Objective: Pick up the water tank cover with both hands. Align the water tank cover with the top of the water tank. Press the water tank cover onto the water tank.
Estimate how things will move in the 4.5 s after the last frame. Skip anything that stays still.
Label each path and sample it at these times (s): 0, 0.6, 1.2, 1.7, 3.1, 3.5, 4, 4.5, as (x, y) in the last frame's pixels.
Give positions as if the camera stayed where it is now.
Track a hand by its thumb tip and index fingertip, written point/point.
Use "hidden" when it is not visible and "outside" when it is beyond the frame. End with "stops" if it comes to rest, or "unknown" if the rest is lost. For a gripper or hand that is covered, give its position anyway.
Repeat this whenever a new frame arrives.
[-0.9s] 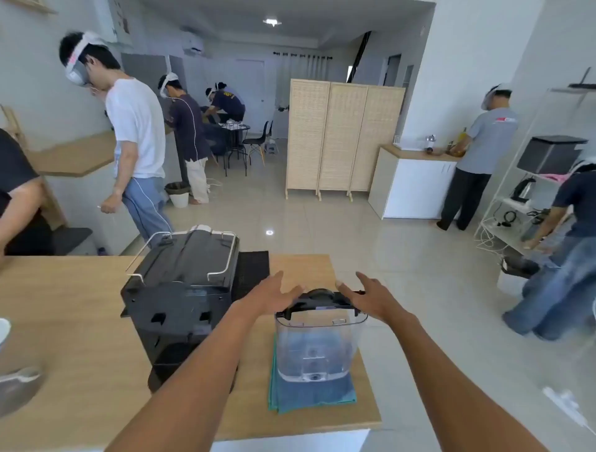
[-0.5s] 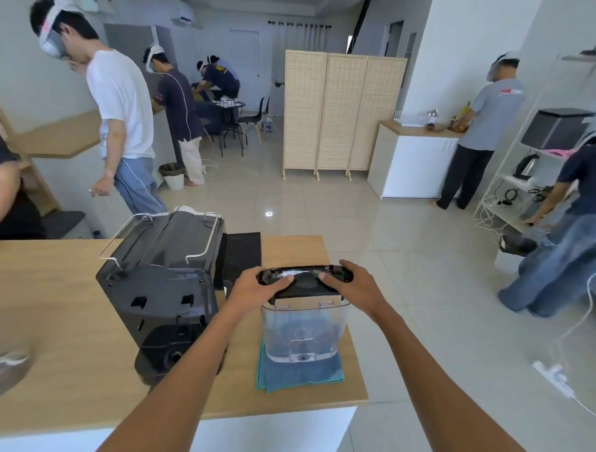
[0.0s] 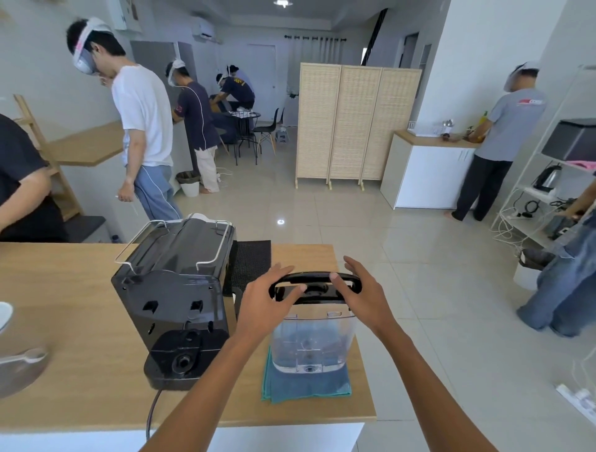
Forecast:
black water tank cover: (315, 286) (313, 300) (314, 302) (285, 291) (162, 275) (171, 295) (171, 294) (188, 292)
clear plastic water tank: (312, 338) (312, 338) (312, 342) (284, 335) (140, 325) (149, 339) (148, 341) (181, 339)
left hand: (305, 287)/(294, 267) (307, 318)/(292, 280) (304, 323)/(290, 281) (269, 319)/(250, 267) (121, 296)/(110, 251) (136, 317)/(127, 273) (134, 321)/(117, 276) (138, 360)/(128, 326)
right hand: (331, 274)/(344, 256) (332, 305)/(346, 272) (326, 328)/(342, 278) (297, 322)/(314, 266) (143, 302)/(186, 247) (161, 322)/(194, 270) (159, 322)/(192, 272) (190, 362)/(232, 322)

